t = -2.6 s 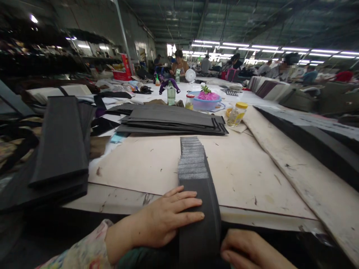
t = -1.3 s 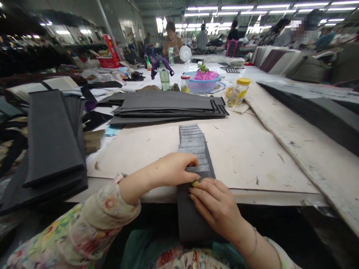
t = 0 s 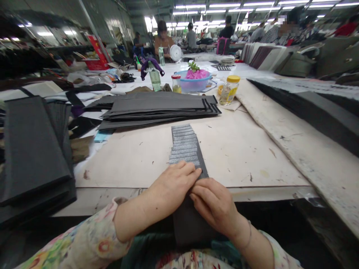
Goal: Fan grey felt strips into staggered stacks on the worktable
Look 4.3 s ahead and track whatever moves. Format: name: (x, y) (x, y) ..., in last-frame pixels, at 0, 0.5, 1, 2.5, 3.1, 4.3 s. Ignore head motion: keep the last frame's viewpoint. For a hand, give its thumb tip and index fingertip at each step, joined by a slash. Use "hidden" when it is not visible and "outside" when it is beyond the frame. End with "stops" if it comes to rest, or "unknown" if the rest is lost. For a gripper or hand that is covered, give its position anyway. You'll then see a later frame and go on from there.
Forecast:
left hand: (194, 183)/(202, 174) (182, 183)/(182, 175) (181, 182)/(180, 181) (169, 158)/(170, 159) (167, 157)/(167, 165) (174, 165)/(171, 168)
right hand: (194, 196)/(189, 193) (189, 185)/(188, 165) (183, 186)/(181, 175) (187, 187)/(183, 176) stops

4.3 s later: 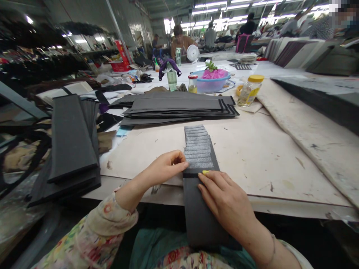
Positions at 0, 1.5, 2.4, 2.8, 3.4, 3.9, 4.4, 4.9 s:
left hand: (189, 164)/(186, 167) (207, 177)/(214, 174) (193, 180)/(192, 168) (192, 179)/(192, 172) (177, 173)/(184, 169) (180, 166)/(184, 166) (188, 161)/(185, 164) (204, 161)/(212, 151)
right hand: (202, 187)/(198, 176) (207, 191)/(202, 185) (198, 179)/(196, 163) (197, 178)/(192, 171) (199, 178)/(198, 171) (201, 177)/(198, 171) (202, 176)/(200, 173) (204, 178)/(201, 178)

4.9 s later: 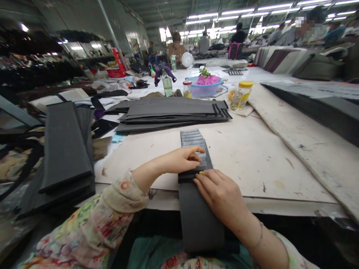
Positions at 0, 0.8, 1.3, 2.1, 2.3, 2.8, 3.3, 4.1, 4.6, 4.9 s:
left hand: (198, 165)/(206, 154) (201, 170)/(205, 173) (188, 176)/(191, 167) (184, 176)/(187, 174) (178, 178)/(183, 174) (175, 161)/(176, 163) (189, 159)/(191, 155) (197, 163)/(203, 163) (199, 169)/(203, 168) (187, 170)/(190, 163)
right hand: (198, 181)/(196, 182) (201, 182)/(197, 182) (197, 174)/(196, 172) (192, 174)/(193, 177) (192, 174)/(194, 176) (192, 174)/(195, 176) (194, 175)/(194, 176) (198, 176)/(196, 174) (198, 175)/(198, 177) (195, 169)/(194, 165)

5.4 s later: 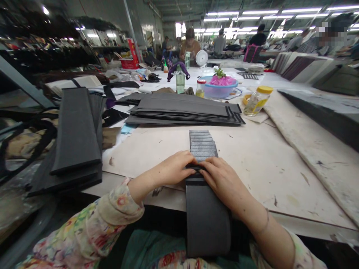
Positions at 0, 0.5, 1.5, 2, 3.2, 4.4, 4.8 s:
left hand: (194, 172)/(196, 168) (186, 173)/(194, 170) (199, 156)/(195, 157) (208, 162)/(219, 155) (198, 166)/(201, 159) (187, 151)/(186, 155) (197, 149)/(194, 150)
right hand: (201, 171)/(197, 167) (200, 173)/(197, 168) (203, 172)/(202, 172) (204, 173)/(204, 176) (203, 169)/(204, 158) (200, 167)/(200, 166) (202, 167)/(201, 167)

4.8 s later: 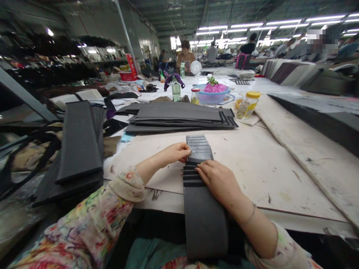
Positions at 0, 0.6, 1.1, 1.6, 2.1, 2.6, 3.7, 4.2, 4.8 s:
left hand: (193, 153)/(190, 154) (203, 161)/(210, 156) (205, 159)/(207, 163) (198, 161)/(202, 161) (189, 162)/(194, 160) (185, 164)/(191, 164) (194, 151)/(195, 149) (194, 156)/(200, 150) (205, 157)/(212, 154)
right hand: (198, 169)/(198, 170) (199, 169)/(200, 173) (205, 168)/(204, 173) (204, 166)/(204, 171) (195, 163)/(194, 158) (197, 163)/(198, 166) (198, 163)/(196, 160) (200, 170)/(197, 167) (202, 172)/(199, 171)

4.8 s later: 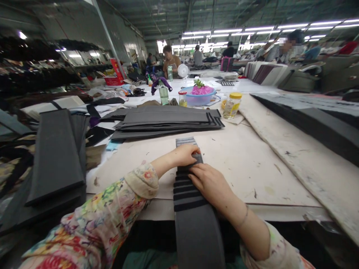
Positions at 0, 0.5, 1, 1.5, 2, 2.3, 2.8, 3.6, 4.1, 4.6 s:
staggered bunch of dark grey felt strips with pale ends: (194, 198) (193, 198) (195, 195) (195, 191) stops
left hand: (194, 160)/(201, 156) (197, 161)/(199, 162) (189, 164)/(192, 159) (189, 165)/(187, 162) (180, 167)/(182, 161) (181, 167)/(181, 164) (172, 165)/(177, 163) (185, 151)/(185, 151) (193, 157)/(200, 152) (194, 157)/(199, 159)
right hand: (191, 175)/(189, 174) (194, 174)/(190, 174) (194, 170)/(191, 168) (192, 163)/(188, 160) (191, 163)/(188, 161) (185, 164)/(185, 166) (184, 167)/(182, 165) (186, 166)/(186, 168) (187, 166)/(187, 171) (193, 168)/(192, 168)

